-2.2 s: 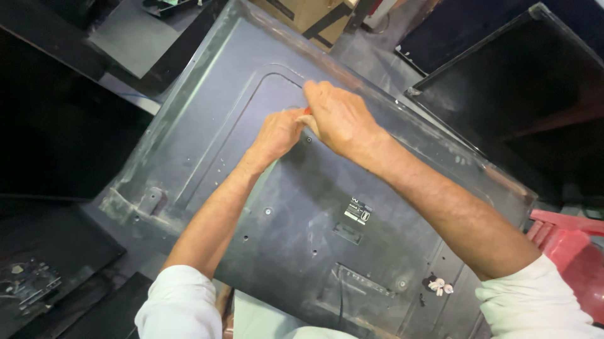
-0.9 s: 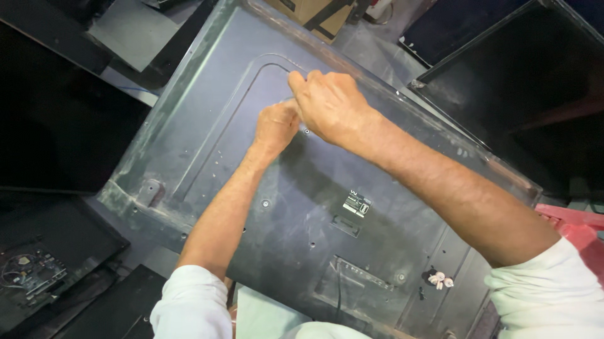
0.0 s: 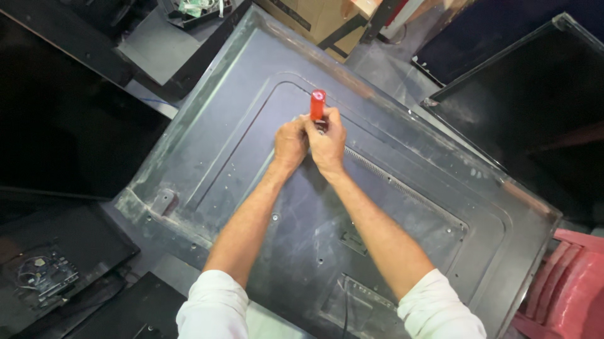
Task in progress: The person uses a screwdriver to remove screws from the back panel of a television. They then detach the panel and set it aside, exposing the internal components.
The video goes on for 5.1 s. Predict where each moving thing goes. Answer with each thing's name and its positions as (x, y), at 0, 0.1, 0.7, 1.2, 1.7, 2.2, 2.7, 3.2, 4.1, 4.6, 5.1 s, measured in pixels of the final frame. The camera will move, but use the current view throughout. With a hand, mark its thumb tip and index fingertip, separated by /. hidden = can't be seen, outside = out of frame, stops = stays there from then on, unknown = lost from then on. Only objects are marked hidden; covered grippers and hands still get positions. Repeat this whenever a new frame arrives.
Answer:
red-handled screwdriver: (317, 113) (317, 114) (317, 121) (317, 121) (318, 120) (357, 117) (414, 186) (441, 211) (425, 195) (467, 238) (506, 280)
small black screw: hidden hidden hidden hidden hidden (321, 130) (350, 180) hidden hidden hidden hidden
left hand: (314, 125)/(319, 115) (316, 128)/(317, 120) (314, 131)/(315, 127) (312, 127)/(312, 126) (309, 129)/(312, 118) (293, 131)/(301, 131) (346, 176)/(354, 178) (353, 202)/(363, 198) (352, 188)/(358, 189) (347, 189)/(353, 190) (338, 185)/(342, 186)
right hand: (302, 115)/(313, 112) (308, 115)/(312, 114) (307, 122)/(312, 117) (309, 120)/(311, 118) (311, 121)/(311, 114) (339, 120)/(335, 115) (388, 184)/(380, 179) (420, 198)/(418, 194) (409, 186)/(407, 182) (447, 218)/(447, 214) (488, 258)/(490, 254)

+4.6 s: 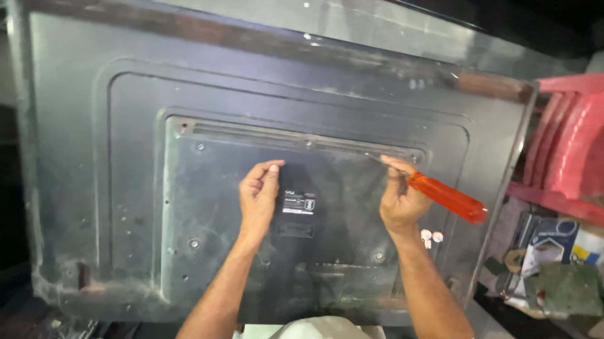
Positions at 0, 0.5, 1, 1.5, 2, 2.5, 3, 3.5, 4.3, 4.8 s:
red-handled screwdriver: (419, 182) (478, 204) (467, 198) (447, 180) (433, 188) (429, 173) (443, 175) (438, 161) hidden hidden
left hand: (275, 168)/(284, 164) (263, 169)/(269, 166) (255, 167)/(261, 164) (255, 166)/(261, 163) (279, 166)/(284, 162) (411, 167)/(422, 150) (406, 166)/(413, 158) (401, 157)/(403, 152) stops
right hand: (392, 164)/(390, 160) (454, 185)/(456, 180) (443, 179)/(446, 175) (426, 167)/(429, 164) (417, 171)/(424, 167) (417, 165)/(424, 161) (489, 207)/(480, 185) (448, 161)/(467, 165) (455, 188)/(463, 174) (447, 181)/(463, 159)

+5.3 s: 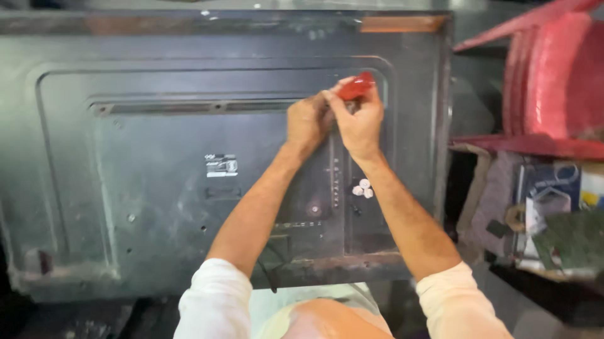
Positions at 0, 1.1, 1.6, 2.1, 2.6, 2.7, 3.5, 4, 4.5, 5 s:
red-handled screwdriver: (348, 92) (344, 94) (344, 96) (364, 97) (412, 106) (420, 107) (402, 105) stops
bunch of small round white parts: (363, 188) (363, 188) (363, 188) (363, 188) (363, 188) (363, 188) (363, 188) (363, 188) (366, 187) (358, 151)
small black screw: hidden hidden hidden (324, 103) (340, 115) (344, 119) hidden hidden hidden hidden
left hand: (337, 107)/(335, 97) (334, 106)/(332, 102) (334, 107)/(328, 102) (325, 104)/(326, 96) (333, 113)/(340, 116) (339, 117)/(343, 120) (374, 130)/(375, 123) (369, 135)/(374, 132) (345, 131)/(350, 124) (310, 204)/(311, 189)
right hand: (329, 94)/(342, 79) (339, 98)/(339, 90) (338, 96)/(341, 91) (351, 97)/(347, 84) (388, 106)/(383, 92) (396, 107)/(391, 94) (392, 112)/(401, 118) (391, 127)/(400, 122) (345, 211)/(370, 185) (344, 147)/(357, 125)

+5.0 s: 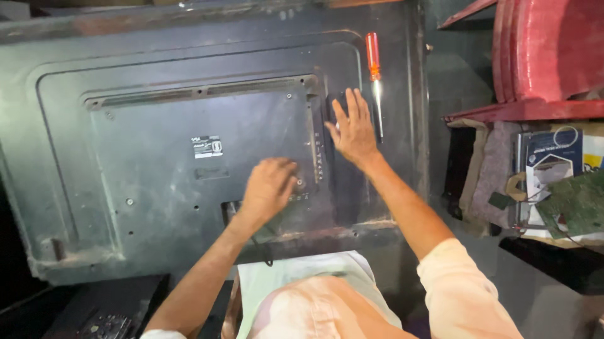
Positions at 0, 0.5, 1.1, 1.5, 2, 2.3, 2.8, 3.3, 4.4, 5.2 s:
bunch of small round white parts: (339, 125) (341, 93) (350, 93) stops
left hand: (294, 180)/(294, 164) (312, 193)/(317, 172) (328, 180)/(326, 172) (295, 169)/(294, 165) (114, 236)/(106, 227) (148, 267)/(122, 243) (144, 269)/(135, 245) (114, 195)/(108, 180) (124, 167)/(142, 182) (100, 205)/(110, 209)
right hand: (326, 123)/(335, 100) (334, 89)/(338, 80) (337, 160)/(332, 159) (335, 167)/(340, 171) (339, 160)/(350, 165) (342, 158)/(355, 166) (344, 158)/(356, 166) (343, 146)/(352, 168) (346, 146)/(345, 165) (341, 144)/(361, 153)

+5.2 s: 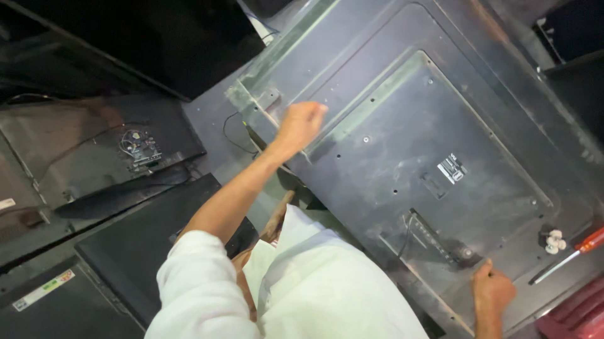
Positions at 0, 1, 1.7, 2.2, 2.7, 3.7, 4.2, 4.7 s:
red-handled screwdriver: (579, 250) (579, 250) (579, 248) hidden hidden (384, 282) (388, 299) (394, 303)
left hand: (321, 110)/(316, 115) (234, 101)/(237, 73) (261, 155)/(276, 118) unknown
right hand: (488, 251)/(486, 268) (293, 165)/(308, 141) (593, 228)/(603, 232) unknown

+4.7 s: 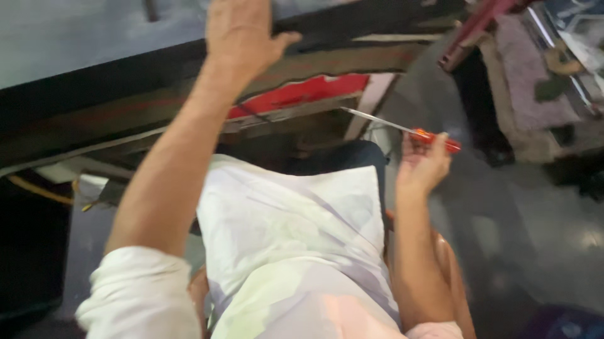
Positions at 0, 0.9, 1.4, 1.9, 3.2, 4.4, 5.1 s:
red-handled screwdriver: (412, 132) (404, 61) outside outside outside outside outside
left hand: (298, 37)/outside (117, 94)/(84, 69) unknown
right hand: (446, 135)/(439, 135) (458, 52)/(443, 42) (18, 33)/(38, 17) outside outside outside outside

